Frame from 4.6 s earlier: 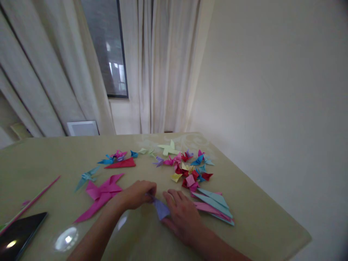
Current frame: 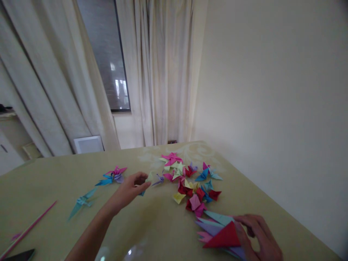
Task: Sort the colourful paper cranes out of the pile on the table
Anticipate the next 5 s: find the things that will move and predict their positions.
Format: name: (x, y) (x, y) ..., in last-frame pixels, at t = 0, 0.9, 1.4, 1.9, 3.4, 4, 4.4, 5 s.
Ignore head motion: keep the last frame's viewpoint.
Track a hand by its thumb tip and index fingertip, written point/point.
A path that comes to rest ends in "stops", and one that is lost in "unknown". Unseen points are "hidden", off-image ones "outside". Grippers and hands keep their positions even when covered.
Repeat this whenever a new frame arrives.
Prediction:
red paper plane: (225, 237) (212, 238) stops
small blue origami: (142, 193) (178, 181) (179, 210) stops
small pale green origami: (149, 178) (165, 189) (179, 198) stops
small purple origami: (118, 178) (130, 178) (137, 177) (167, 174) (182, 172) hidden hidden hidden
blue paper crane: (106, 181) (106, 181) (106, 181) (102, 180) (154, 193) (186, 162) (187, 167) hidden
light blue paper crane: (82, 202) (82, 202) (82, 202) (82, 202) (82, 202) (89, 198) (140, 187) (170, 171)
left hand: (150, 182)/(149, 181) (135, 178)/(137, 170) (133, 175)/(134, 173) (128, 177)/(130, 170) (151, 184)/(152, 189) (90, 202)/(89, 198) (139, 189)/(144, 181) (139, 182)/(139, 176)
right hand: (231, 222)/(228, 216) (175, 183)/(176, 179) (175, 173)/(176, 169) (170, 172)/(169, 171) (150, 191)/(151, 187) (191, 157)/(188, 154) (158, 180)/(157, 176) (173, 169)/(172, 168)

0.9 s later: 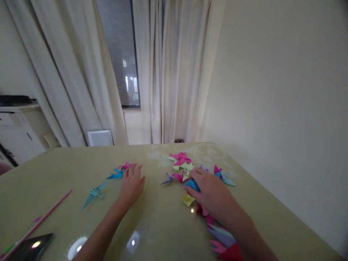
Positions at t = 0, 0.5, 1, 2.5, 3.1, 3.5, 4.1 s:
small blue origami: (192, 185) (193, 216) stops
small pale green origami: (178, 192) (194, 204) stops
small purple origami: (140, 175) (147, 176) (180, 176) (196, 175) hidden hidden hidden
blue paper crane: (116, 175) (116, 175) (113, 175) (165, 194) (199, 164) (201, 170) hidden
light blue paper crane: (95, 193) (95, 193) (95, 193) (95, 193) (102, 191) (152, 187) (183, 173)
left hand: (145, 176)/(146, 168) (143, 173)/(144, 171) (139, 174)/(140, 168) (164, 185)/(164, 190) (102, 195)/(101, 191) (150, 188)/(155, 180) (149, 180)/(149, 174)
right hand: (188, 186)/(188, 181) (188, 176)/(189, 171) (183, 174)/(181, 173) (161, 192)/(162, 188) (204, 160)/(200, 156) (170, 181)/(168, 177) (185, 171)/(184, 169)

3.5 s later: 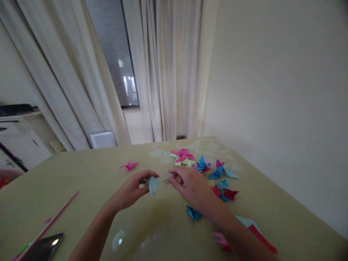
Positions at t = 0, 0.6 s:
light blue paper crane: (153, 185) (184, 169)
left hand: (152, 186)/(157, 178) (151, 178)/(151, 172)
right hand: (171, 178)/(169, 174) (186, 167)/(185, 166)

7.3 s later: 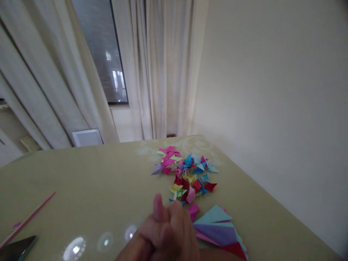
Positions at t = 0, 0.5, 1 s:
right hand: (156, 207)/(156, 211) (122, 197)/(100, 239) (164, 164)/(144, 205)

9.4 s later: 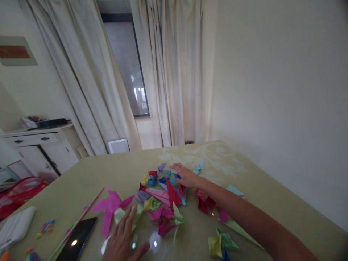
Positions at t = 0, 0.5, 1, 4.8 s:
large pink paper pinwheel: (111, 206) (111, 206) hidden (164, 191)
pale green paper pinwheel: (126, 215) (183, 190) (168, 195) (168, 195)
left hand: (143, 238)/(136, 209) (192, 210)/(195, 189) unknown
right hand: (177, 181)/(169, 169) (233, 240)/(224, 203) (193, 210)/(193, 179) (176, 184)/(171, 167)

